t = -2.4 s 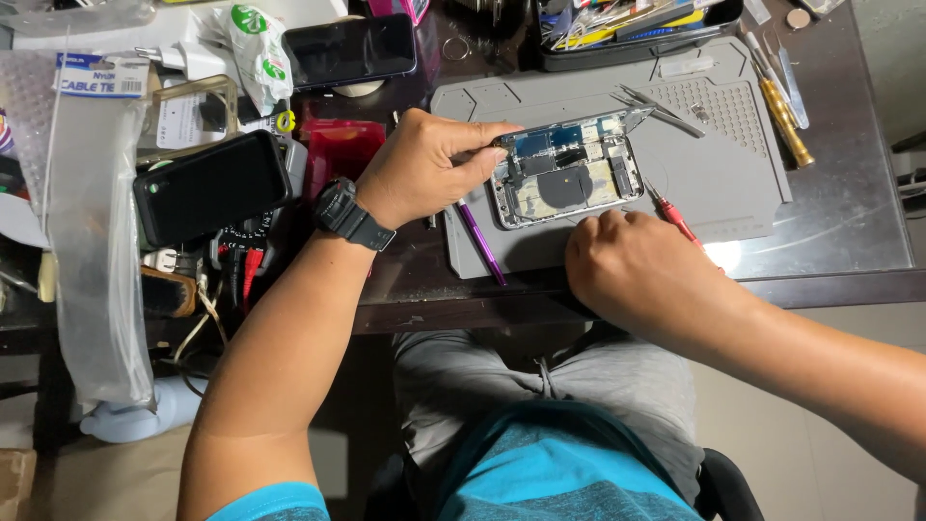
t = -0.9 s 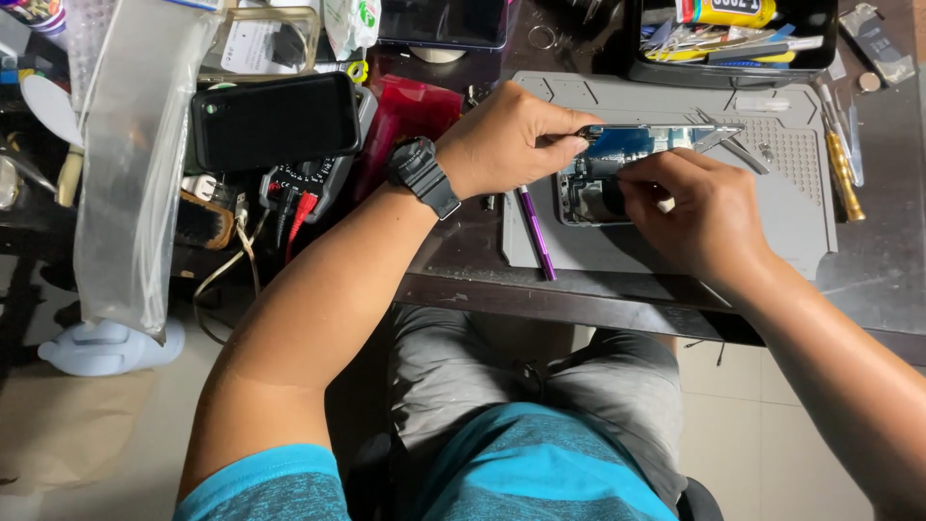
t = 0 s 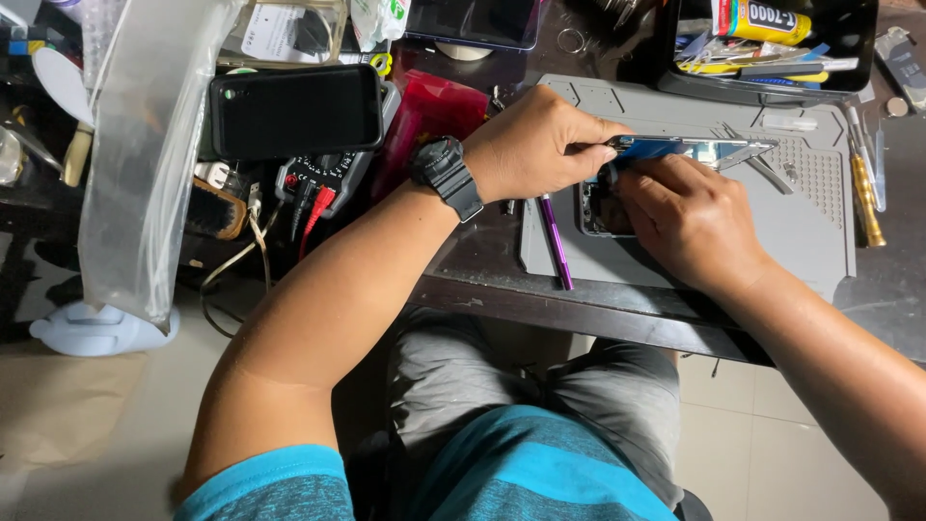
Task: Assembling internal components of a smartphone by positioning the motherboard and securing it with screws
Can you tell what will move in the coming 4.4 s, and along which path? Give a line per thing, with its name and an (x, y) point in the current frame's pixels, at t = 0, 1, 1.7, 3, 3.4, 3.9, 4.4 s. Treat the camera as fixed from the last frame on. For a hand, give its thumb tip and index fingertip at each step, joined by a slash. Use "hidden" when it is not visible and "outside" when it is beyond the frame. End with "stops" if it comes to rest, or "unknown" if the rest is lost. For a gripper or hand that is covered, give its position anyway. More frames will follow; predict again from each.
opened smartphone with hinged screen: (658, 156) (661, 154) (662, 161) (690, 168) stops
right hand: (633, 184)/(624, 184) (631, 191)/(617, 193) (617, 205)/(619, 191) (605, 243)/(620, 174) (603, 241)/(623, 175) (605, 235)/(624, 176) (605, 233)/(622, 180)

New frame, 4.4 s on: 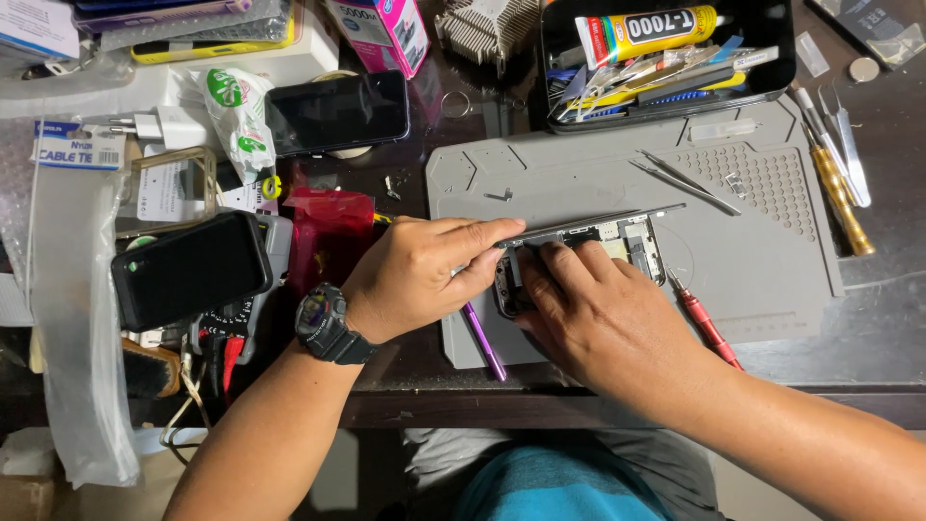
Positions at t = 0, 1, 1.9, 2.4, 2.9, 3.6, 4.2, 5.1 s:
opened smartphone with hinged screen: (582, 237) (583, 237) (577, 238) (577, 233) (573, 234) (576, 239) (560, 253) (569, 266)
left hand: (492, 250)/(519, 224) (492, 251)/(520, 226) (493, 247)/(523, 212) (482, 252)/(500, 266) (466, 253)/(495, 269) (475, 268)/(503, 277) (479, 272)/(498, 282) (477, 265)/(501, 272)
right hand: (521, 316)/(524, 258) (516, 316)/(523, 252) (525, 314)/(524, 267) (531, 311)/(523, 264) (536, 307)/(523, 258) (536, 301)/(522, 253) (574, 282)/(585, 269) (602, 227)/(603, 218)

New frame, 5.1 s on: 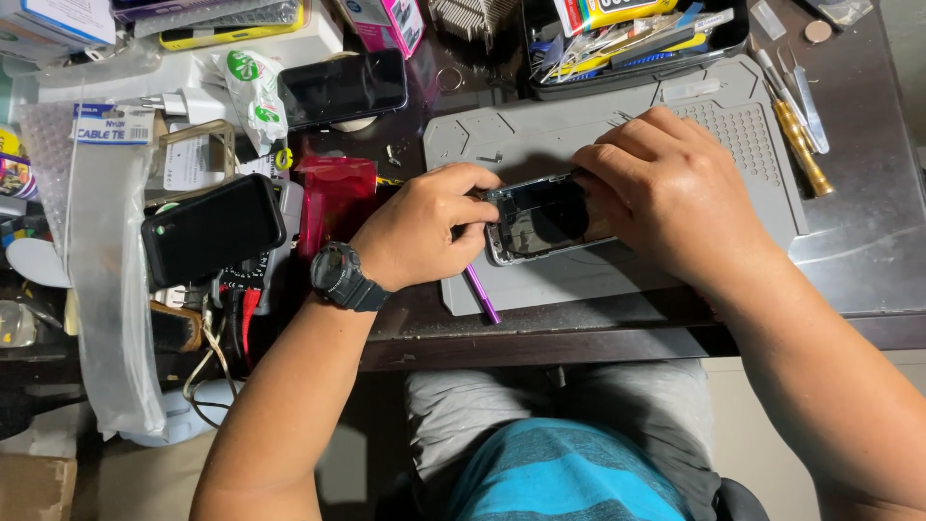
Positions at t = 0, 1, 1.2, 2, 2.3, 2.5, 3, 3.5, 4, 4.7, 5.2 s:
gold precision screwdriver: (799, 145) (799, 145) (799, 145) (873, 149) (836, 103) (786, 82) (472, 52) (456, 42) (453, 45) (452, 54) (452, 54)
right hand: (580, 171)/(580, 162) (864, 122)/(847, 118) (816, 158)/(830, 150) outside/(910, 120) (816, 136)/(815, 118) (763, 100)/(758, 103) (455, 84)/(450, 64) (433, 92)/(438, 86) (430, 96)/(436, 92) (436, 89)/(440, 82) (432, 94)/(437, 85)

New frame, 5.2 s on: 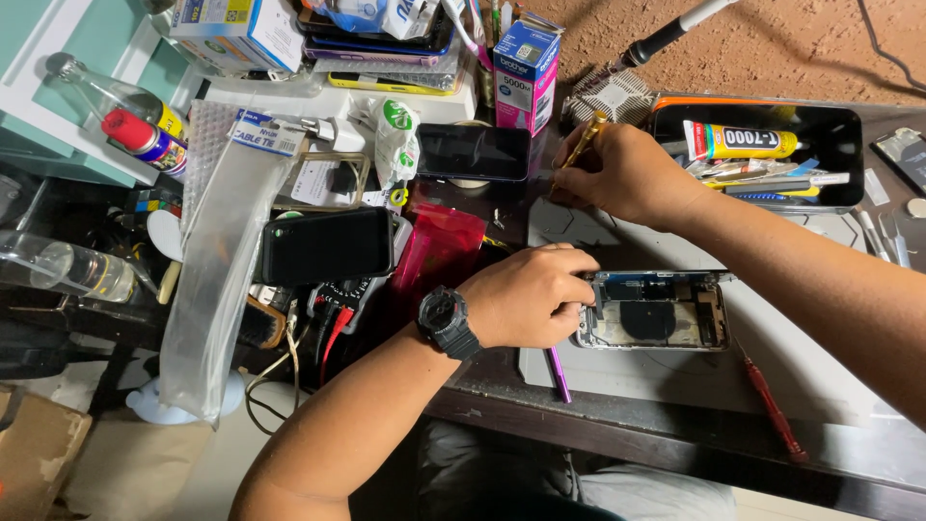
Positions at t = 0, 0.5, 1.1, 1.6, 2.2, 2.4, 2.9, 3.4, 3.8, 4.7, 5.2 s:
opened smartphone with hinged screen: (651, 305) (652, 306) (653, 306) (653, 306) (653, 306) (652, 306) (651, 307) (652, 308) (653, 311) (618, 305) (630, 301)
gold precision screwdriver: (580, 148) (578, 155) (578, 159) (584, 163) (585, 163) (586, 163) (581, 164) (673, 131) (775, 170) (666, 280) (675, 270)
right hand: (557, 178)/(561, 171) (554, 190)/(553, 176) (554, 197)/(551, 183) (560, 195)/(554, 182) (563, 197)/(554, 185) (564, 198)/(553, 186) (561, 198)/(552, 185) (631, 164)/(630, 152) (744, 205)/(761, 161) (644, 298)/(651, 300) (647, 286)/(660, 279)

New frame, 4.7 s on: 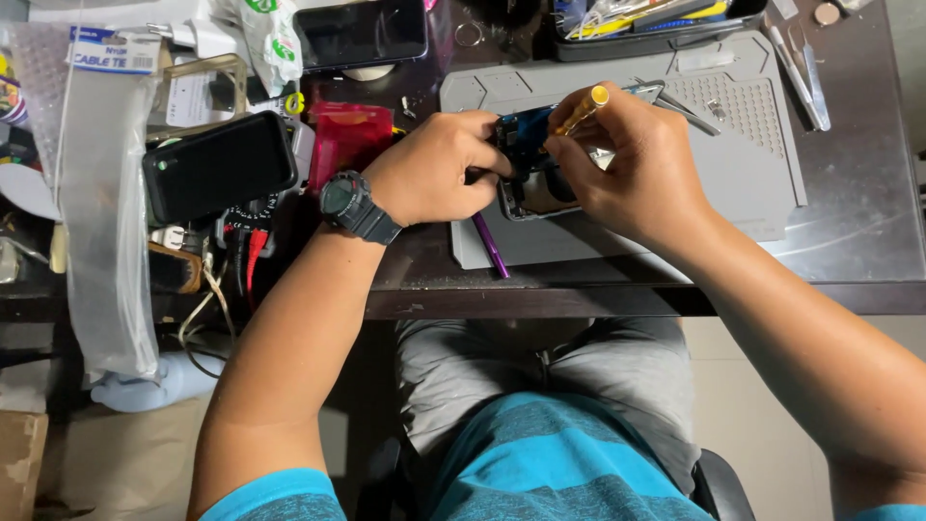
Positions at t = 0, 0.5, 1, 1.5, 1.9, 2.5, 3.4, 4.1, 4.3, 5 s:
opened smartphone with hinged screen: (541, 164) (553, 157) (562, 161) (561, 158) (554, 160) (553, 162) (554, 162) (553, 161) (554, 161) (573, 157)
gold precision screwdriver: (577, 116) (586, 105) (590, 103) (592, 103) (591, 111) (576, 119) (574, 123) (580, 117) (579, 118) (684, 30)
right hand: (558, 140)/(563, 138) (561, 128)/(571, 116) (571, 120)/(575, 122) (572, 120)/(578, 126) (571, 128)/(579, 129) (560, 133)/(565, 132) (562, 135)/(561, 119) (565, 130)/(565, 114) (566, 130)/(565, 115) (667, 48)/(666, 33)

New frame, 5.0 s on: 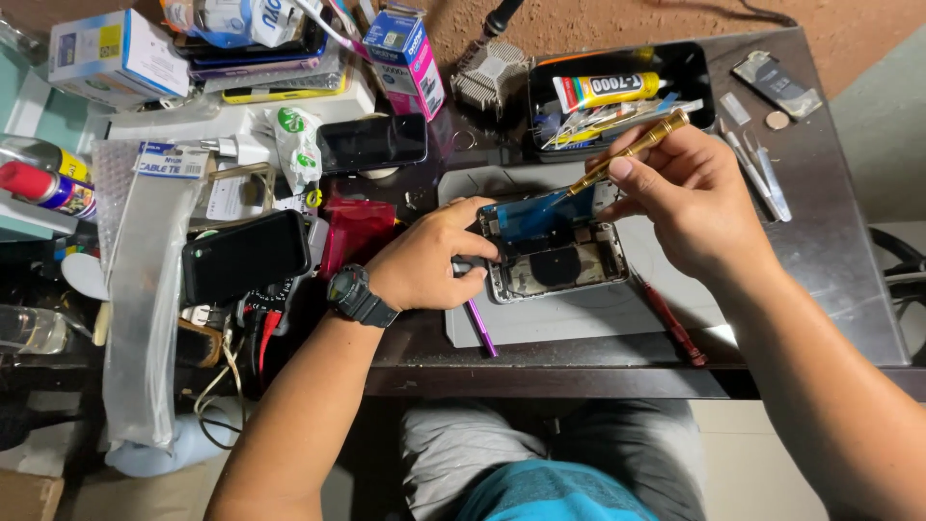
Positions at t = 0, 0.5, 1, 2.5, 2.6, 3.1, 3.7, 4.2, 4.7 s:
gold precision screwdriver: (628, 152) (650, 146) (654, 143) (653, 147) (654, 149) (654, 157) (650, 159) (622, 188) (624, 185)
left hand: (478, 268)/(498, 261) (485, 257)/(492, 271) (483, 257)/(496, 263) (480, 260)/(491, 271) (479, 258)/(484, 271) (480, 259)/(475, 275) (482, 260)/(484, 276) (478, 263)/(483, 275) (487, 264)/(491, 265)
right hand: (615, 166)/(615, 153) (651, 147)/(645, 145) (649, 147)/(644, 145) (653, 152)/(643, 146) (653, 153)/(643, 151) (651, 163)/(639, 161) (647, 173)/(640, 168) (607, 202)/(600, 196) (609, 201)/(601, 194)

